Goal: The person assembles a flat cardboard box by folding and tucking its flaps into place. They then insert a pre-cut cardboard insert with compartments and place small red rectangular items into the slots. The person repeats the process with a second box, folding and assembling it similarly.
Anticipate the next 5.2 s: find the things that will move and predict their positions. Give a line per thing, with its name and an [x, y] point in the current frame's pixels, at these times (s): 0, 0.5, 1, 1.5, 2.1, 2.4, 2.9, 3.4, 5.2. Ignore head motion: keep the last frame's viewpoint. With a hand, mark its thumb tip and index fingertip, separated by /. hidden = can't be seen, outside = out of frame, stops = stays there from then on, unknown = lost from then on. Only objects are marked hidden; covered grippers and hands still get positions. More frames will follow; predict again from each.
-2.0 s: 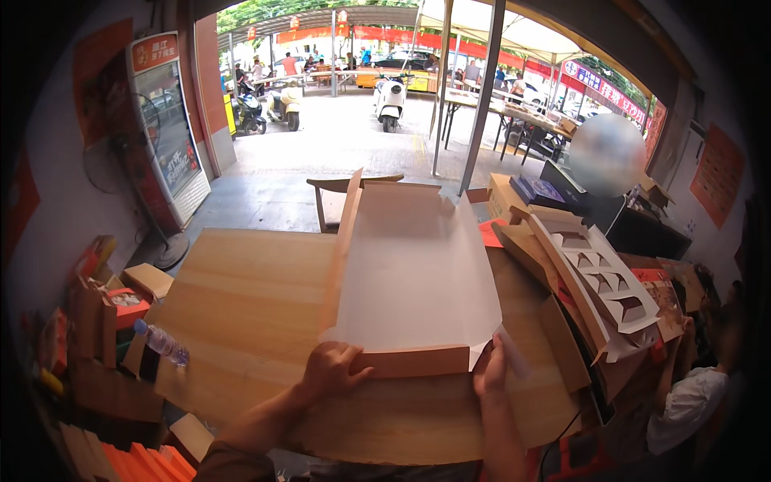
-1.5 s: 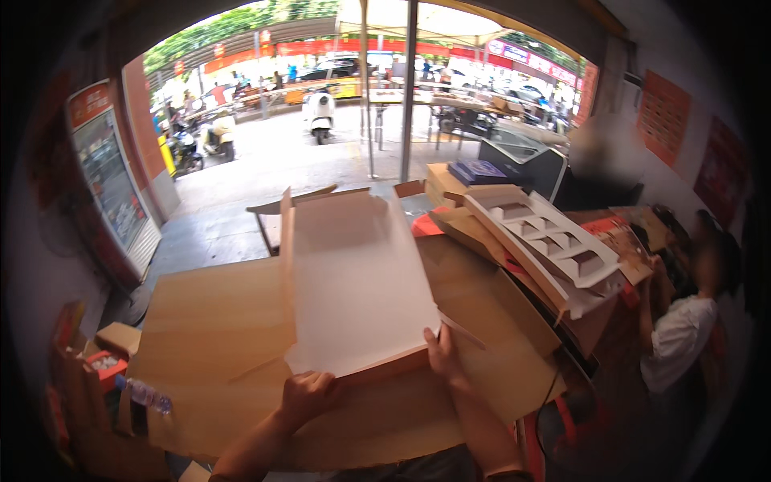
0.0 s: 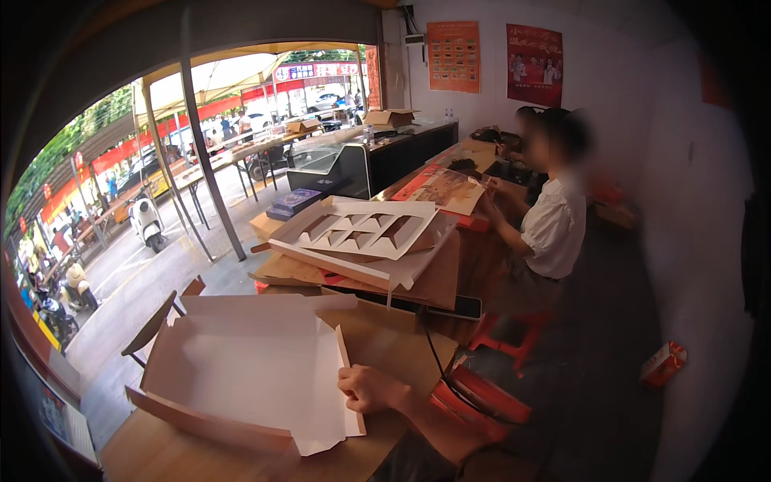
brown and white cardboard box: [249, 368] [244, 368] [237, 378] [243, 375] [245, 370] [249, 375] [251, 392] [254, 386] [255, 392]
left hand: outside [235, 455]/[201, 437] [248, 464]/[221, 442] [253, 470]/[224, 457] [265, 466]/[262, 448] [268, 475]/[253, 456] outside outside outside/[218, 481]
right hand: [352, 396]/[355, 395] [344, 367]/[322, 343] [336, 362]/[304, 344] [321, 353]/[311, 320] [323, 448]/[305, 431] [312, 435]/[304, 427] [313, 438]/[316, 434] [317, 435]/[307, 425] [378, 382]/[368, 359]

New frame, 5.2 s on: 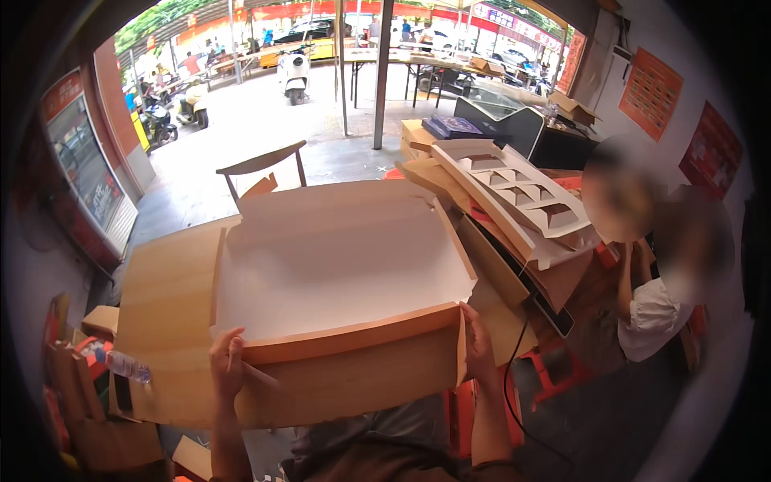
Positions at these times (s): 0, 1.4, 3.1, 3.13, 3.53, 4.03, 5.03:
brown and white cardboard box: [343, 271] [323, 266] [319, 278] [321, 278] [323, 292] [316, 306] [301, 303]
left hand: [237, 337]/[242, 331] [259, 347]/[253, 349] [281, 369]/[257, 362] [282, 371]/[258, 363] [295, 384]/[270, 373] [296, 387]/[266, 375] [308, 392]/[282, 382]
right hand: [455, 330]/[460, 304] [425, 335]/[432, 307] [388, 349]/[418, 335] [389, 352]/[420, 338] [373, 370]/[404, 360] [375, 391]/[371, 369] [353, 385]/[362, 379]

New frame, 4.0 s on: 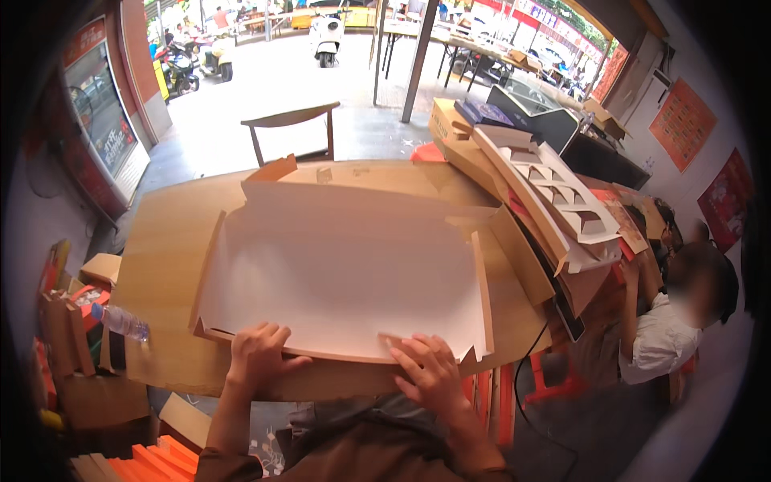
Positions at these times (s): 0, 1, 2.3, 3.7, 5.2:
brown and white cardboard box: [346, 275] [330, 270] [354, 305] [341, 294] [346, 327]
left hand: [311, 359]/[280, 343] [325, 367]/[297, 353] [275, 226]/[273, 228] [232, 221]/[237, 215] [270, 273]/[265, 261]
right hand: [395, 373]/[397, 350] [372, 364]/[382, 358] [388, 400]/[390, 387] [471, 235]/[476, 228] [410, 264]/[393, 236]

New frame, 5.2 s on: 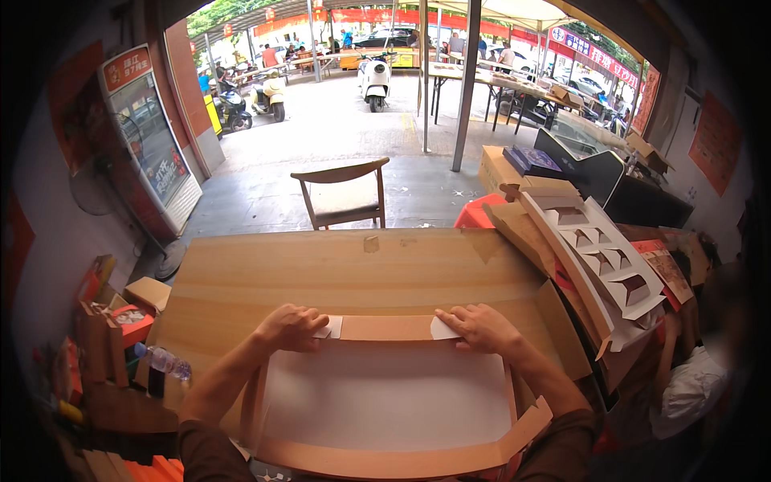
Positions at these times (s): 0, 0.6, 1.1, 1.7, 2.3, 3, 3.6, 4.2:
brown and white cardboard box: [385, 395] [388, 397] [390, 395] [384, 373] [388, 354] [371, 363] [367, 377] [368, 362]
left hand: [316, 337]/[313, 326] [328, 342]/[325, 327] [329, 345]/[340, 323] [321, 303]/[326, 268] [293, 305]/[289, 294] [304, 261]/[305, 264] [336, 281]/[331, 285] [326, 286]/[326, 289]
right hand: [455, 338]/[440, 311] [447, 343]/[433, 314] [455, 338]/[455, 332] [460, 332]/[459, 324] [468, 336]/[461, 314] [448, 378]/[445, 334] [422, 389]/[414, 335] [396, 279]/[380, 253]

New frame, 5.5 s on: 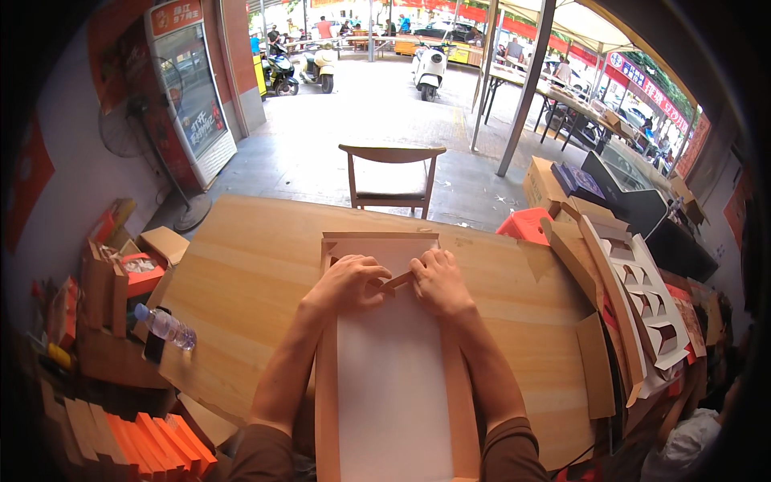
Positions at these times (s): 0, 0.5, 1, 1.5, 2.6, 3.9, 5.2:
brown and white cardboard box: [392, 368] [391, 368] [389, 366] [384, 366] [403, 347] [417, 345] [412, 344]
left hand: [382, 291]/[384, 284] [363, 274]/[360, 272] [332, 281]/[336, 245] [325, 293]/[321, 247] [343, 277]/[340, 240] [368, 442]/[395, 432] [362, 455]/[386, 442]
right hand: [413, 276]/[415, 265] [423, 282]/[402, 252] [426, 278]/[410, 248] [439, 289]/[434, 238] [468, 347]/[470, 299] [489, 449]/[496, 421] [450, 448]/[445, 444]

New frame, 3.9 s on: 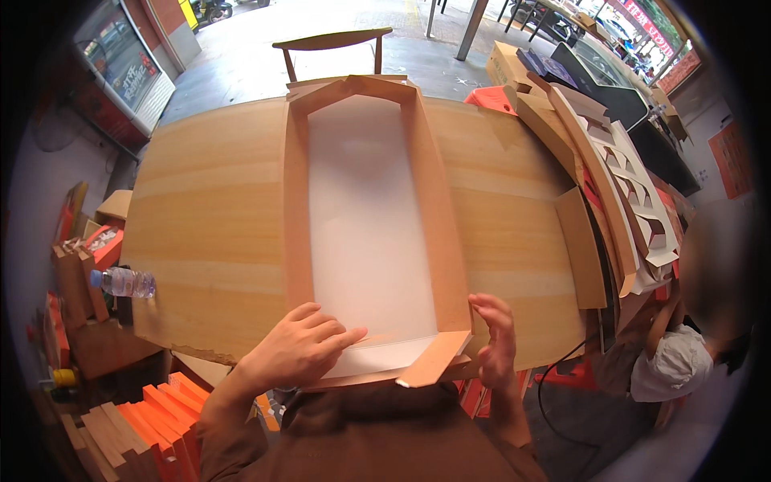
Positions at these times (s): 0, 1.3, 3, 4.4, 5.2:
left hand: [336, 348]/[362, 331] [333, 364]/[355, 344] [317, 378]/[322, 373] [324, 374]/[294, 350] [324, 375]/[329, 344]
right hand: [471, 344]/[475, 309] [428, 343]/[421, 340] [432, 343]/[421, 338] [440, 360]/[450, 323] [436, 361]/[427, 328]

